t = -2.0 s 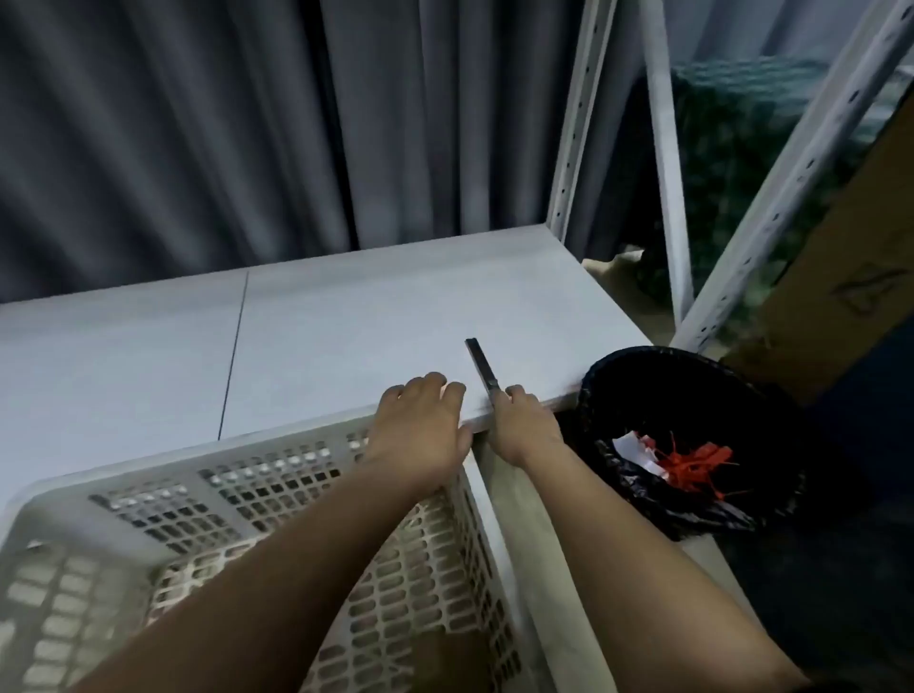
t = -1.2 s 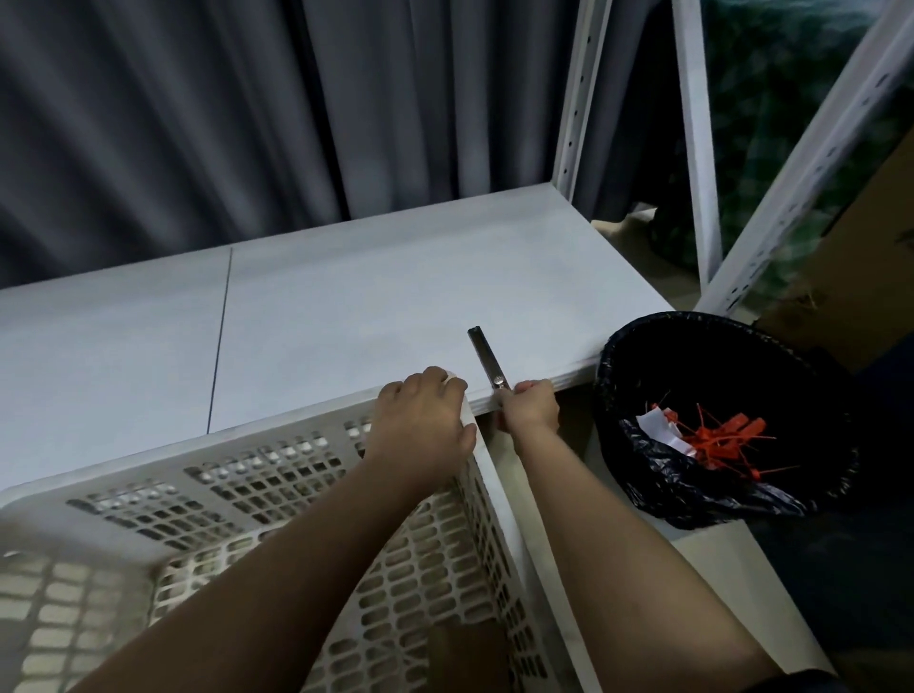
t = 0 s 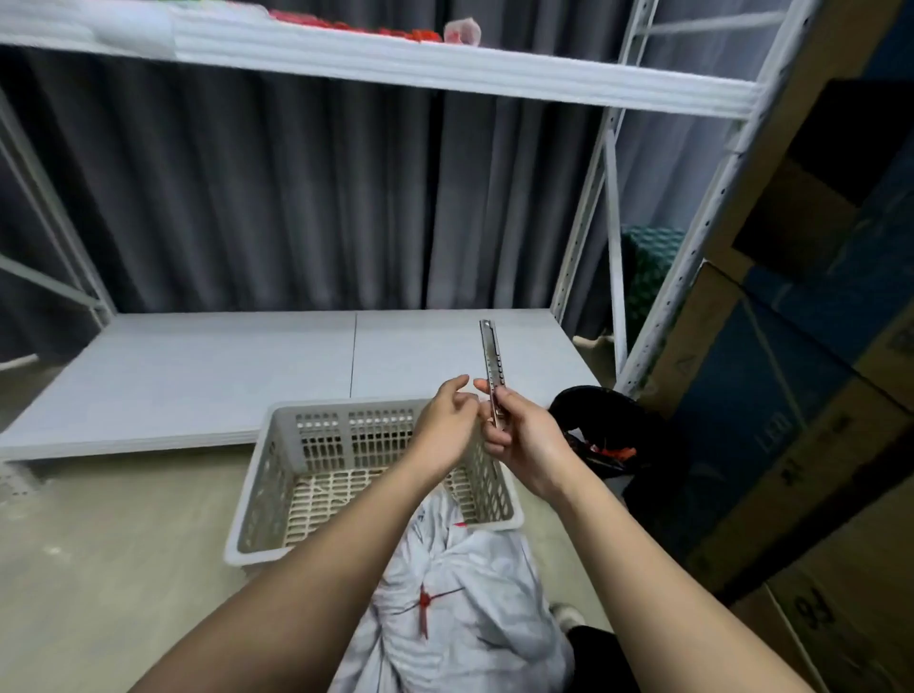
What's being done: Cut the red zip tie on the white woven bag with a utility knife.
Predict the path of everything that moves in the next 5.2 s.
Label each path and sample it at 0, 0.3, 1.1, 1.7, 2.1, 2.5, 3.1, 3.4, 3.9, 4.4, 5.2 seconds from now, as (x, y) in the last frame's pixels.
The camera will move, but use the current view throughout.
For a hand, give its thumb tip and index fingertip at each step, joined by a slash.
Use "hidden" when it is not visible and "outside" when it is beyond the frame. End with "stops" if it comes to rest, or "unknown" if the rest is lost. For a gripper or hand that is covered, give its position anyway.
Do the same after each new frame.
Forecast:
metal utility knife: (494, 374) (468, 427) (427, 577) (418, 588) (418, 591) (426, 629) (435, 631) (444, 644) (433, 626) (436, 637) (434, 628)
left hand: (471, 394)/(469, 375) (455, 408)/(479, 412) (407, 513)/(446, 514) (406, 542)/(433, 535) (405, 555)/(434, 547) (412, 597)/(440, 582) (433, 615)/(457, 609) (445, 631)/(451, 653) (424, 604)/(454, 599) (429, 620)/(466, 621) (437, 624)/(453, 629)
right hand: (494, 388)/(475, 386) (481, 451)/(463, 467) (430, 584)/(415, 663) (415, 615)/(395, 617) (433, 618)/(399, 649) (441, 635)/(418, 689) (453, 618)/outside (457, 603)/outside (455, 621)/outside (452, 633)/(420, 685) (447, 620)/outside

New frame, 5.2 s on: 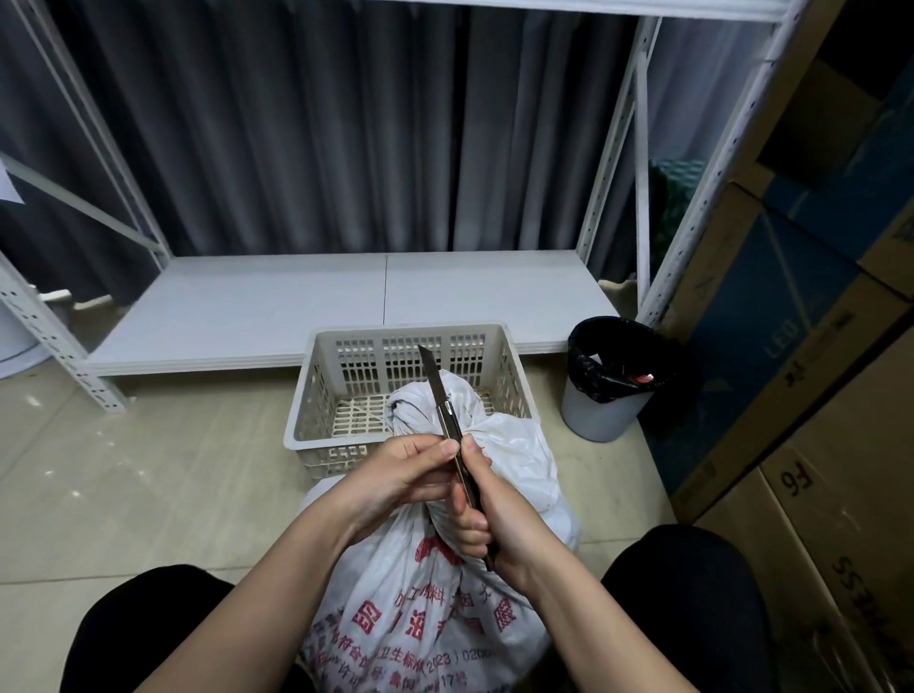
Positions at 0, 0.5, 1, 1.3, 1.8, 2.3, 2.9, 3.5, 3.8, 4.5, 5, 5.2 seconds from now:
metal utility knife: (457, 446) (453, 446) (497, 464) (495, 469) (498, 456) (514, 445) (507, 505) (487, 508) (474, 507) (479, 505) (490, 516) (494, 519)
white woven bag with red print: (428, 574) (428, 574) (433, 568) (437, 548) (447, 551) stops
left hand: (459, 441)/(473, 460) (438, 410)/(471, 408) (443, 457)/(382, 437) (454, 432)/(429, 420) (442, 412)/(442, 434) (446, 419)/(444, 426) (449, 411)/(444, 425) (447, 411)/(448, 424) (439, 412)/(428, 408) (444, 403)/(435, 406) stops
right hand: (467, 432)/(457, 502) (453, 447)/(424, 452) (493, 460)/(474, 480) (466, 489)/(473, 485) (454, 471)/(481, 466) (467, 448)/(494, 458) (513, 504)/(509, 536) (485, 483)/(479, 520) (471, 470)/(472, 514) (464, 490)/(479, 511) (477, 502)/(491, 522) (482, 503)/(496, 523)

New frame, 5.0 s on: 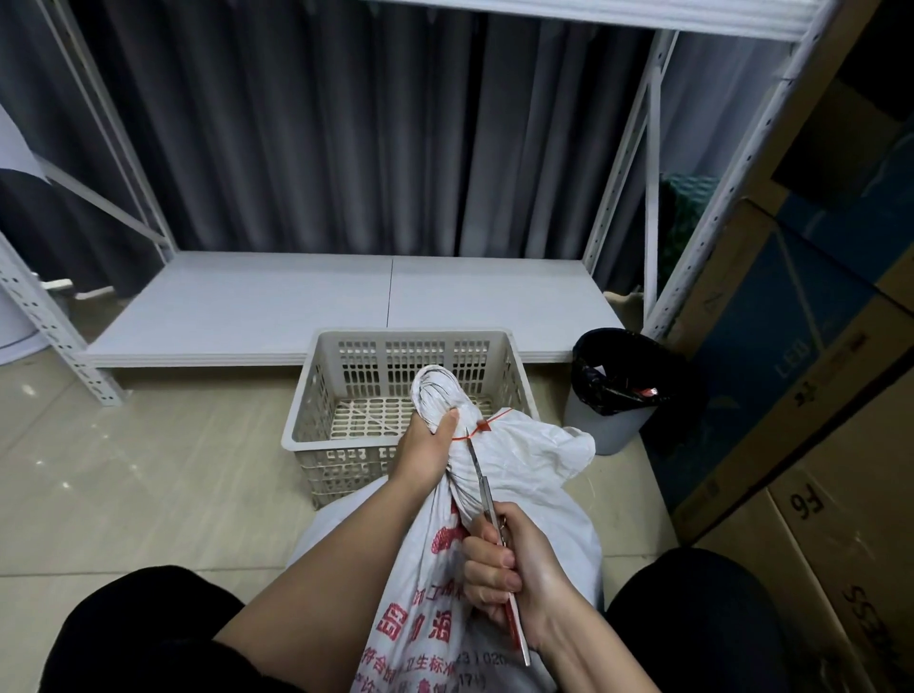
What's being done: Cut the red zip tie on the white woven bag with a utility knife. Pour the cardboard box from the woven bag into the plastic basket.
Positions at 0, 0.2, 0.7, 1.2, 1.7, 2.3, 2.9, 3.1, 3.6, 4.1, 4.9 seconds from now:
metal utility knife: (494, 529) (499, 531) (493, 514) (487, 515) (541, 425) (525, 473) (535, 453) (587, 398) (653, 354) (682, 366) (587, 420)
white woven bag with red print: (446, 557) (448, 560) (446, 559) (442, 559) (457, 549) (451, 537) stops
red zip tie: (481, 426) (481, 426) (481, 426) (481, 426) (481, 426) (490, 423) (376, 325) (504, 286) (656, 335) (668, 331) hidden
left hand: (453, 409)/(445, 412) (455, 408)/(445, 411) (465, 407)/(457, 410) (455, 412)/(450, 424) (429, 412)/(414, 422) (406, 450)/(417, 440) (396, 368)/(398, 370) (474, 338)/(474, 344) (573, 359)/(571, 367) (584, 355)/(586, 360) (514, 375)/(507, 370)
right hand: (481, 513)/(496, 535) (486, 514)/(501, 536) (482, 499)/(495, 518) (469, 500)/(486, 522) (533, 387)/(548, 429) (522, 424)/(516, 465) (516, 437)/(520, 455) (558, 398)/(558, 394) (625, 369)/(633, 374) (662, 365)/(658, 372) (566, 406)/(573, 410)

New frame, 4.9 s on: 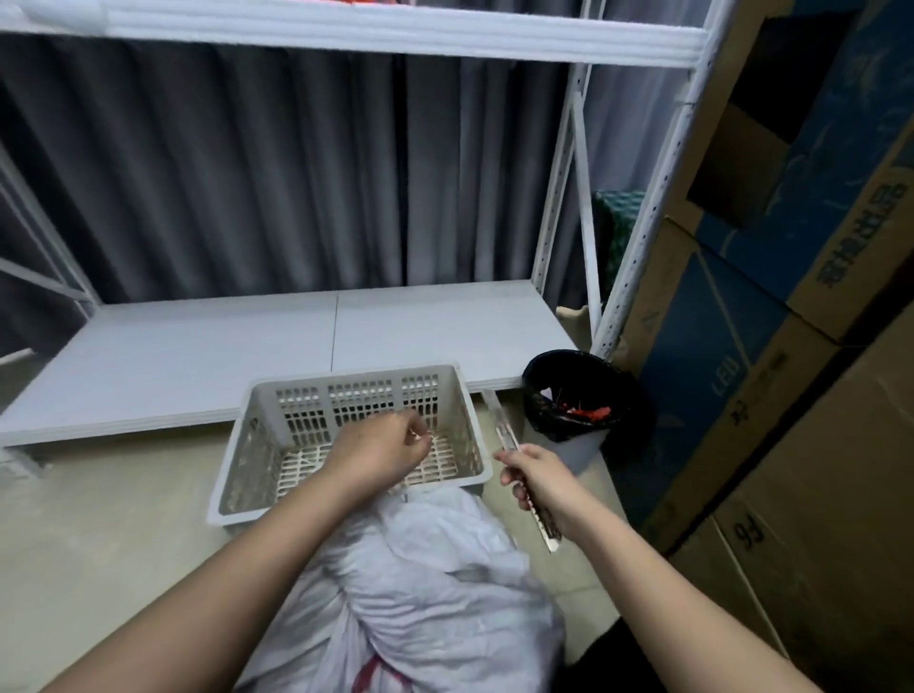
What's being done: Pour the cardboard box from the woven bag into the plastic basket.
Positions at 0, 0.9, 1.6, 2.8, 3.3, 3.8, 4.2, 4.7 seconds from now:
metal utility knife: (520, 469) (470, 367) (494, 406) (427, 414) (428, 405) (416, 407) (411, 406) (387, 407)
white woven bag with red print: (421, 600) (402, 535) (405, 519) (395, 531) stops
left hand: (433, 434)/(429, 426) (344, 414)/(354, 356) (325, 402)/(321, 352) (355, 360)/(334, 392) (336, 336)/(337, 374) (339, 331)/(321, 377) (351, 326)/(325, 376) (358, 322)/(331, 377)
right hand: (499, 455)/(505, 460) (460, 397)/(459, 375) (467, 424)/(485, 427) (411, 419)/(444, 426) (444, 419)/(453, 411) (439, 402)/(434, 382) (432, 398)/(431, 378) (419, 399)/(438, 400)

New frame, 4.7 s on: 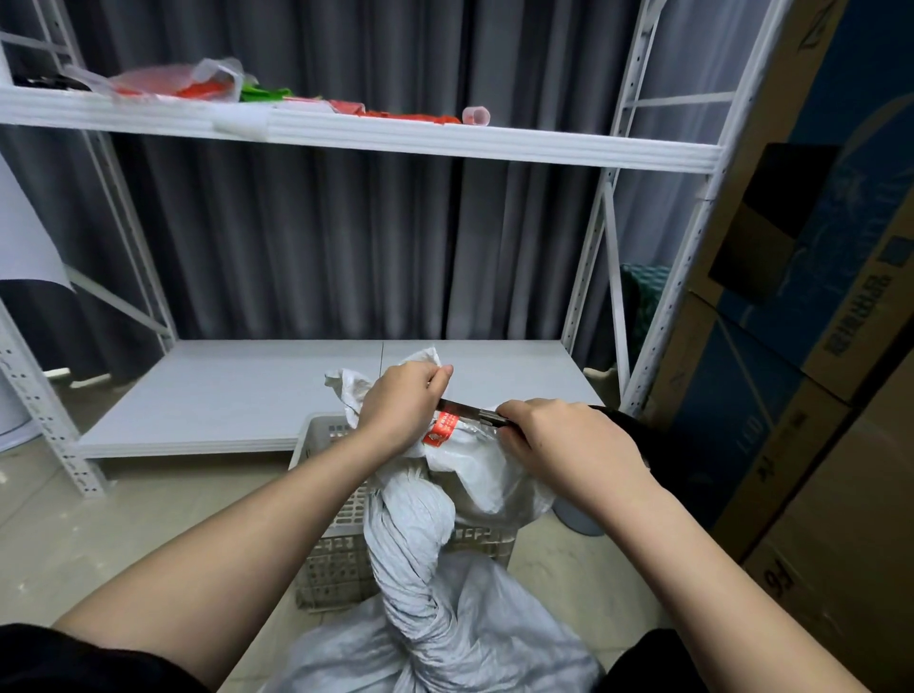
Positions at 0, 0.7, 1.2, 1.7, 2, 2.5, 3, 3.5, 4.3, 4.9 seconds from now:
metal utility knife: (488, 416) (545, 419) (587, 499) (589, 570) (578, 582) (588, 598) (573, 600) stops
white woven bag with red print: (431, 564) (414, 566) (363, 593) (363, 593) (363, 593) (363, 593) (363, 593) (393, 624) (402, 558) (395, 579)
left hand: (447, 359)/(426, 400) (432, 400)/(432, 410) (468, 467)/(476, 441) (554, 544)/(555, 534) (550, 566)/(544, 554) (556, 577)/(550, 563) (540, 515)/(531, 504) (402, 489)/(397, 483) (397, 507)/(378, 482) (411, 516)/(367, 488)
right hand: (500, 418)/(512, 422) (546, 433)/(545, 436) (575, 488)/(573, 493) (593, 592)/(586, 587) (578, 609)/(575, 597) (604, 627)/(595, 625) (561, 530)/(560, 533) (341, 652)/(375, 544) (397, 476)/(386, 483) (418, 500)/(422, 499)

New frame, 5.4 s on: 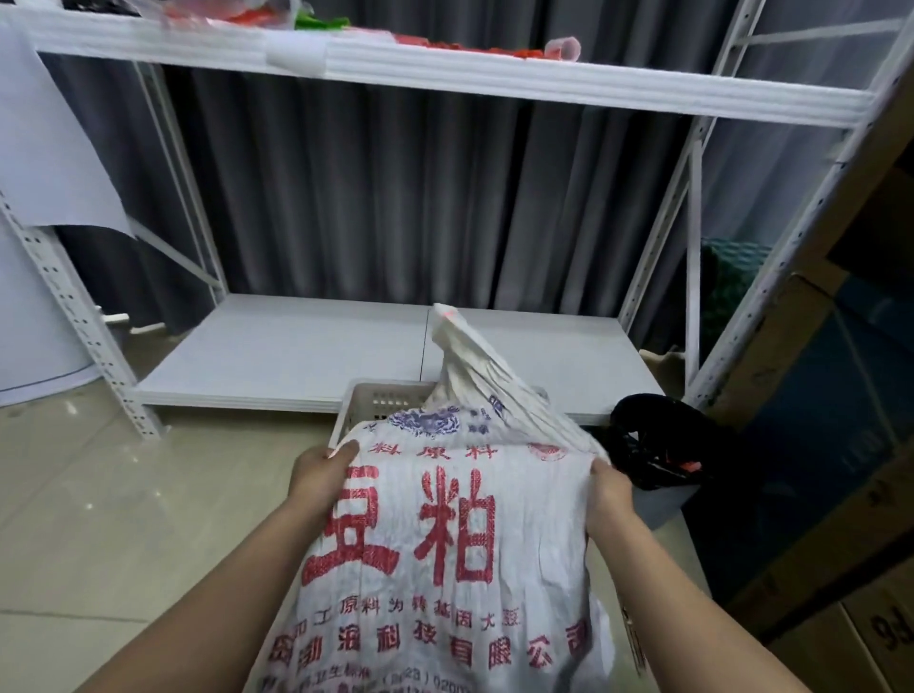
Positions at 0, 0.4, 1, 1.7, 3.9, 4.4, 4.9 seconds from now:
white woven bag with red print: (443, 536) (440, 580) (444, 596) (426, 578) (473, 531) (463, 518) (483, 471)
left hand: (357, 439)/(356, 459) (388, 485)/(404, 481) (391, 495)/(393, 478) (326, 626)/(280, 596) unknown
right hand: (585, 465)/(573, 466) (543, 495)/(550, 487) (538, 507)/(555, 493) (527, 501)/(510, 504) (403, 589)/(419, 595) (474, 454)/(476, 465) (508, 347)/(512, 362)

